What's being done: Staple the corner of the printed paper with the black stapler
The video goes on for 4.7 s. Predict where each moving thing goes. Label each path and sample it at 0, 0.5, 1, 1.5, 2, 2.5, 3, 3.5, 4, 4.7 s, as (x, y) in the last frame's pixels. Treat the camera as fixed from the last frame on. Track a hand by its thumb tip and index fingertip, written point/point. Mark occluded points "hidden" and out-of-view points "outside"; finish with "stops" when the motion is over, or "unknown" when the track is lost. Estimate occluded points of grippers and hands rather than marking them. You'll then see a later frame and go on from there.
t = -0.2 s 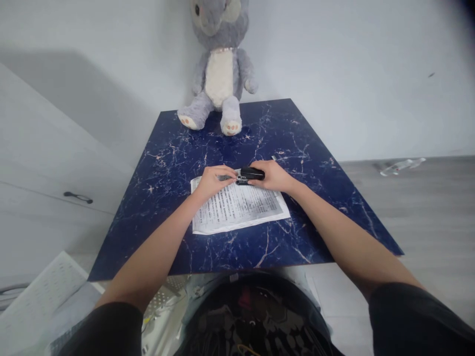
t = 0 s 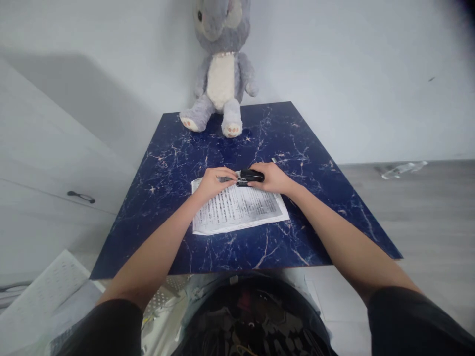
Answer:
black stapler: (250, 177) (249, 177) (248, 187) (281, 165) (302, 187) (295, 193) (286, 194) (308, 192) (228, 198) (290, 173)
printed paper: (239, 205) (239, 205) (239, 205) (239, 205) (238, 209) (236, 209) (231, 210) (238, 212) (235, 213) (295, 177)
left hand: (237, 181)/(238, 181) (233, 182)/(235, 181) (241, 195)/(240, 183) (233, 178)/(232, 172) (237, 179)/(239, 179) (240, 180)/(241, 180) (238, 179)/(242, 181) (234, 181)/(240, 182) (191, 161)/(200, 162) (213, 171)/(222, 173)
right hand: (249, 184)/(251, 179) (250, 184)/(251, 178) (244, 197)/(244, 188) (276, 172)/(280, 166) (297, 192)/(300, 188) (288, 197)/(285, 189) (283, 196)/(283, 189) (310, 194)/(311, 190) (229, 202)/(230, 196) (291, 175)/(284, 175)

